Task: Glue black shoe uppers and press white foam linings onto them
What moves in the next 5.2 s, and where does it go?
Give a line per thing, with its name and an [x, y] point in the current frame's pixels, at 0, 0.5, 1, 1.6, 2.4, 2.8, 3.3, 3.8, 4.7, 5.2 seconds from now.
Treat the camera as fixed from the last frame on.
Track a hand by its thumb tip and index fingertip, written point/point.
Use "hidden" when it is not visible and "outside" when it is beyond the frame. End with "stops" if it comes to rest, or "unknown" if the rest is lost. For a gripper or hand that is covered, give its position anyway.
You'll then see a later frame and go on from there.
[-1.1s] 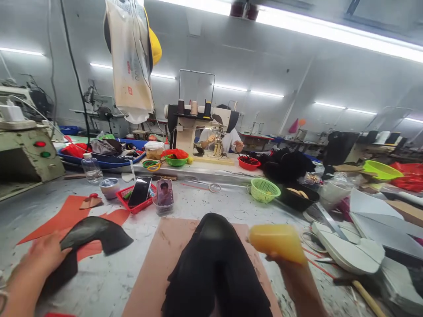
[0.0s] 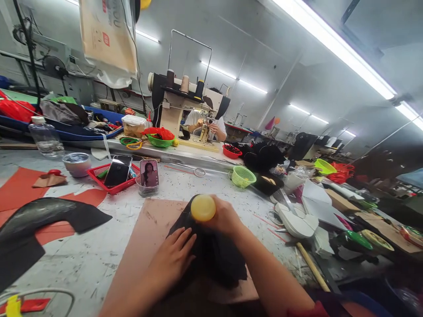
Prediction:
yellow glue bottle: [203, 209] [216, 212] [246, 208] [236, 216] [265, 228] [235, 224] [240, 194] [263, 217] [228, 216] [194, 211]
black shoe upper: [205, 238] [205, 238] [205, 238] [205, 238] [207, 226] [206, 224] [206, 219] [56, 247] [57, 215] [57, 215]
left hand: [191, 253]/[196, 237] [189, 251]/[195, 236] [195, 241]/[196, 235] [192, 234]/[189, 217] [184, 235]/[186, 224] [184, 229]/[184, 217] [188, 227]/[188, 216] [26, 260]/[24, 249] [121, 225]/[120, 215] [192, 262]/[199, 247]
right hand: [201, 215]/[204, 197] [211, 216]/[215, 199] [233, 216]/[245, 201] [228, 222]/[235, 206] [257, 229]/[263, 220] [225, 226]/[238, 216] [230, 197]/[246, 187] [261, 215]/[258, 212] [219, 222]/[227, 207] [194, 219]/[194, 200]

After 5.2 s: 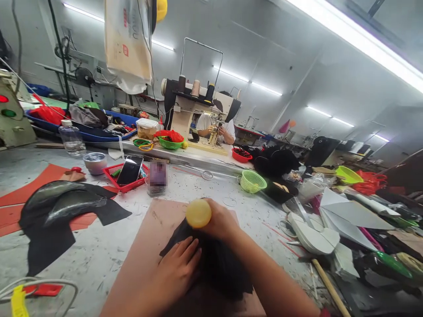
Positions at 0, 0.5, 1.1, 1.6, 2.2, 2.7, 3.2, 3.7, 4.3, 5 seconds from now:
yellow glue bottle: [198, 214] [217, 205] [226, 213] [237, 213] [237, 219] [270, 223] [250, 227] [216, 203] [225, 206] [233, 211]
black shoe upper: [208, 247] [208, 247] [208, 247] [208, 247] [208, 247] [192, 214] [135, 221] [88, 226] stops
left hand: [195, 266]/[203, 250] [194, 264]/[201, 249] [196, 245]/[196, 247] [193, 236]/[188, 223] [193, 236]/[190, 222] [167, 223]/[167, 216] unknown
right hand: [198, 222]/[199, 202] [213, 217]/[215, 200] [222, 222]/[224, 204] [234, 220]/[235, 203] [231, 228]/[235, 208] [252, 222]/[264, 218] [240, 232]/[248, 220] [208, 218]/[211, 201] [218, 220]/[220, 204] [231, 221]/[231, 204]

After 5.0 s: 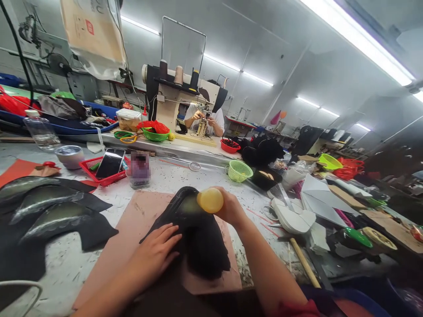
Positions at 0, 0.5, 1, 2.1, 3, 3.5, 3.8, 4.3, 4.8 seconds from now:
yellow glue bottle: [210, 201] [219, 214] [231, 199] [226, 215] [182, 202] [200, 202] [204, 203] [213, 197] [222, 200]
black shoe upper: [192, 218] [192, 218] [189, 219] [175, 168] stops
left hand: [173, 252]/[181, 238] [174, 232]/[173, 219] [175, 235]/[174, 216] [174, 169]/[173, 165] [173, 232]/[165, 233] [173, 230]/[173, 223] [178, 224]/[171, 225] [178, 223]/[172, 208] [175, 223]/[171, 214]
right hand: [209, 210]/[208, 194] [216, 225]/[214, 205] [220, 204]/[235, 191] [217, 222]/[229, 203] [179, 211]/[184, 194] [195, 211]/[199, 192] [200, 211]/[202, 194] [210, 207]/[212, 190] [217, 203]/[225, 189]

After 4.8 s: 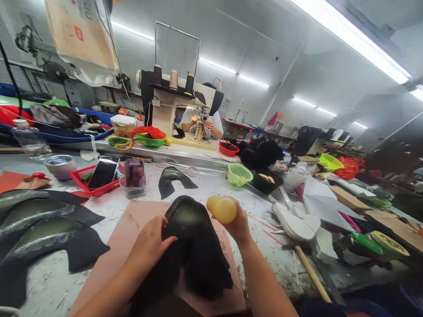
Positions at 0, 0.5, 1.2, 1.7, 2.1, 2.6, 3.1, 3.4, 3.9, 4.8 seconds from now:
yellow glue bottle: [221, 209] [256, 229] [259, 231] [255, 228] [187, 214] [188, 207] [204, 203] [207, 203] [211, 216] [215, 217]
black shoe upper: [188, 225] [188, 224] [179, 175] [169, 173] [165, 178] stops
black shoe upper: hidden hidden [185, 228] [185, 228] [185, 228] [185, 228] [185, 228] [185, 228] [185, 228] [195, 175]
left hand: [172, 236]/[167, 226] [168, 239]/[169, 226] [170, 176]/[170, 175] [168, 174]/[165, 170] [166, 223]/[167, 223] [166, 253]/[169, 248] [170, 249]/[169, 249] [173, 242]/[167, 243] [171, 238]/[167, 220] [189, 172]/[190, 171]
right hand: [216, 212]/[225, 197] [249, 230]/[253, 222] [251, 233]/[257, 223] [247, 231]/[251, 224] [185, 220]/[187, 200] [184, 218]/[187, 199] [196, 216]/[203, 197] [199, 220]/[204, 200] [207, 229]/[209, 207] unknown

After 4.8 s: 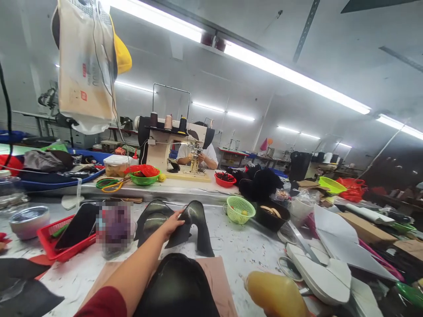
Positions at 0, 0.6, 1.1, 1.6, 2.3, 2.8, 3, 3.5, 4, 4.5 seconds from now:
yellow glue bottle: [218, 291] [221, 293] [162, 286] [179, 258] [190, 297] [209, 289] [215, 297] [273, 292] [288, 300] [223, 283]
black shoe upper: [194, 217] [188, 209] stops
black shoe upper: [180, 284] [180, 284] [180, 284] [180, 284] [180, 284] [180, 284] [178, 313] [179, 306] [206, 202] [198, 220]
left hand: [186, 214]/[187, 212] [162, 233]/[162, 233] outside outside outside/[149, 309] outside/[144, 310] outside [146, 312]/[160, 298] [198, 203]/[198, 202] [158, 239]/[159, 239]

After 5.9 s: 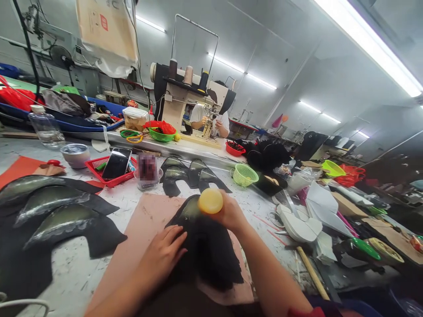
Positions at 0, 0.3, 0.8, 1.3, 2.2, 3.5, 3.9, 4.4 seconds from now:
yellow glue bottle: [210, 202] [215, 203] [225, 209] [261, 222] [265, 224] [191, 215] [196, 219] [210, 221]
black shoe upper: [197, 225] [197, 225] [197, 225] [197, 217] [216, 188] stops
left hand: [183, 246]/[186, 235] [182, 240]/[185, 235] [181, 228]/[177, 213] [177, 215]/[174, 220] [199, 171]/[197, 171] [192, 257]/[198, 249] [192, 257]/[197, 247] [190, 255]/[195, 246]
right hand: [203, 215]/[208, 195] [209, 215]/[214, 195] [219, 222]/[222, 201] [257, 225]/[260, 219] [265, 228]/[258, 221] [191, 223]/[194, 202] [196, 222]/[200, 204] [209, 221]/[214, 202]

